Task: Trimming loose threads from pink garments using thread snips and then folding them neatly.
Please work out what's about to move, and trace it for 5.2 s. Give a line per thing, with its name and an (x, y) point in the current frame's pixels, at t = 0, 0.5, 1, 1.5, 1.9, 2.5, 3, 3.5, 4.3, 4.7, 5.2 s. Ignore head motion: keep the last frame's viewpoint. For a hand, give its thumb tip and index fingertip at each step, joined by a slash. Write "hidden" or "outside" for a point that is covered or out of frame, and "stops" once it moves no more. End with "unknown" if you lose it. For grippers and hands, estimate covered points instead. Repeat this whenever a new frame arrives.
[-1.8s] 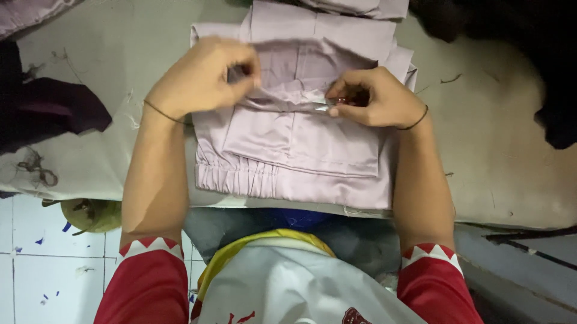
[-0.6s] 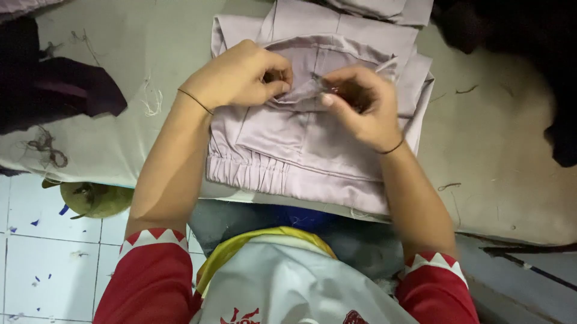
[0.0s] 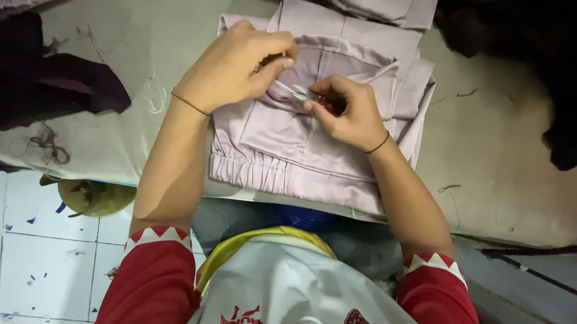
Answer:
pink satin trousers: (317, 112) (316, 109) (316, 106) (316, 106) (321, 113) (326, 110) (334, 109) (330, 114) (328, 116) (331, 117) (321, 113)
red-handled thread snips: (317, 99) (313, 103) (305, 132) (287, 119) (387, 76) (381, 97) (377, 90) (357, 105) (350, 110) (407, 100) (395, 91)
left hand: (290, 61)/(285, 65) (250, 91)/(257, 95) (233, 108)/(241, 108) (125, 93)/(165, 90) (277, 71)/(262, 44) (333, 97)/(336, 91) (336, 80)/(337, 80) (338, 92)/(337, 97) (337, 100)/(341, 104) (288, 78)/(298, 82) (253, 83)/(231, 36)
right hand: (307, 104)/(313, 95) (298, 109)/(302, 95) (290, 135)/(288, 114) (278, 125)/(282, 114) (358, 82)/(359, 53) (366, 108)/(360, 103) (370, 94)/(377, 98) (348, 114)/(346, 107) (345, 121)/(338, 115) (393, 114)/(375, 96) (390, 100)/(362, 77)

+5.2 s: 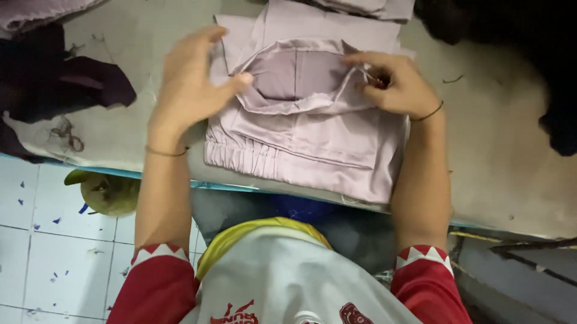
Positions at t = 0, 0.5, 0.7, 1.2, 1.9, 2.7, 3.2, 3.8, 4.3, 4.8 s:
red-handled thread snips: (375, 79) (408, 87) (423, 82) (412, 77) (385, 93) (371, 103) (371, 98) (435, 44) (340, 95) (340, 89)
left hand: (243, 75)/(222, 34) (228, 101)/(248, 100) (239, 96)/(246, 110) (243, 52)/(239, 41) (224, 79)/(213, 71) (269, 41)/(256, 54) (272, 78)/(278, 42) (269, 79)/(268, 60) (279, 142)/(278, 140) (238, 130)/(232, 129)
right hand: (371, 88)/(344, 67) (388, 101)/(416, 109) (402, 100)/(421, 108) (390, 94)/(372, 83) (367, 117)/(405, 104) (377, 106)/(363, 101) (355, 129)/(343, 76) (416, 40)/(423, 25) (338, 102)/(331, 90) (336, 97)/(329, 90)

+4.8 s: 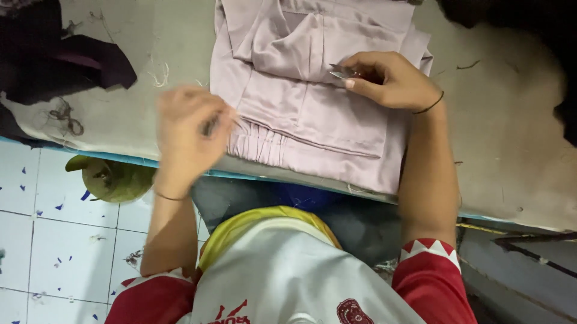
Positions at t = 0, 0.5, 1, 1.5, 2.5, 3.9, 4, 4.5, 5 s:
red-handled thread snips: (350, 74) (321, 112) (310, 120) (315, 118) (305, 120) (316, 111) (321, 109) (346, 137) (338, 139)
left hand: (243, 115)/(236, 115) (283, 133)/(281, 135) (283, 129)/(280, 134) (285, 128)/(283, 121) (281, 121)/(282, 124) (266, 146)/(266, 119) (263, 141)/(264, 122) (262, 122)/(256, 115) (269, 134)/(265, 109)
right hand: (345, 83)/(337, 75) (321, 123)/(318, 106) (310, 128)/(310, 119) (318, 127)/(316, 116) (307, 126)/(305, 120) (313, 127)/(310, 105) (316, 129)/(313, 104) (333, 160)/(338, 130) (330, 160)/(336, 129)

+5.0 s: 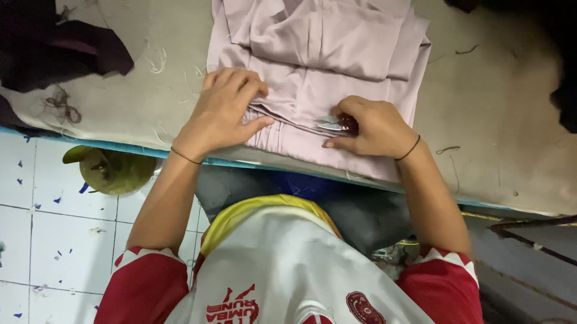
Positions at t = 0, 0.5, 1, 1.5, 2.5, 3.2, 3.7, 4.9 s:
red-handled thread snips: (337, 124) (347, 129) (377, 129) (389, 114) (331, 47) (319, 65) (317, 68) (367, 111)
left hand: (269, 119)/(264, 94) (261, 99)/(260, 98) (261, 109)/(262, 104) (266, 76)/(268, 79) (301, 60)/(298, 61) (296, 47)/(296, 51) (296, 47)/(294, 53) (250, 93)/(273, 76)
right hand: (329, 146)/(336, 115) (346, 142)/(347, 122) (366, 141)/(370, 123) (390, 119)/(385, 117) (330, 54)/(328, 40) (317, 73)/(321, 65) (316, 75)/(319, 69) (377, 122)/(352, 102)

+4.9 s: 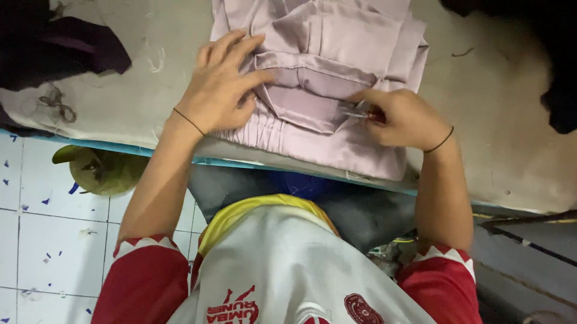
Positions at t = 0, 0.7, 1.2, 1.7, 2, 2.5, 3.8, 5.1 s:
pink satin trousers: (316, 79) (315, 82) (320, 80) (315, 88) (313, 91) (313, 91) (310, 88) (326, 65)
red-handled thread snips: (364, 112) (369, 137) (408, 98) (379, 150) (378, 156) (373, 153) (419, 155) (414, 87)
left hand: (248, 95)/(272, 77) (245, 94)/(251, 87) (256, 85)/(262, 68) (353, 162)/(349, 156) (346, 157)/(345, 158) (345, 156)/(345, 158) (162, 145)/(156, 144) (303, 70)/(317, 53)
right hand: (375, 124)/(350, 104) (384, 140)/(371, 129) (405, 103)/(406, 73) (371, 156)/(378, 138) (375, 162)/(378, 148) (374, 159)/(374, 150) (399, 144)/(399, 147) (403, 96)/(416, 97)

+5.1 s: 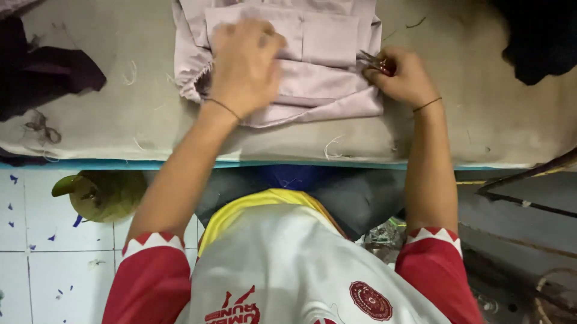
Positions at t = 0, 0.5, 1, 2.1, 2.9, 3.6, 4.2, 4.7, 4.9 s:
pink satin trousers: (288, 54) (274, 54) (271, 57) (276, 56) (276, 54) (277, 63) stops
red-handled thread snips: (377, 63) (342, 50) (342, 67) (324, 74) (327, 69) (376, 85) (348, 99) (335, 100) (334, 98)
left hand: (266, 60)/(276, 43) (309, 69)/(305, 65) (303, 61)/(302, 60) (307, 58)/(308, 59) (304, 56)/(305, 58) (312, 107)/(301, 101) (312, 99)/(313, 101) (316, 96)/(316, 96) (315, 96)/(315, 96)
right hand: (368, 73)/(380, 72) (339, 53)/(331, 59) (334, 71)/(338, 64) (320, 78)/(323, 73) (329, 72)/(331, 66) (368, 87)/(369, 70) (337, 103)/(343, 87) (332, 106)/(332, 93) (334, 103)/(332, 94)

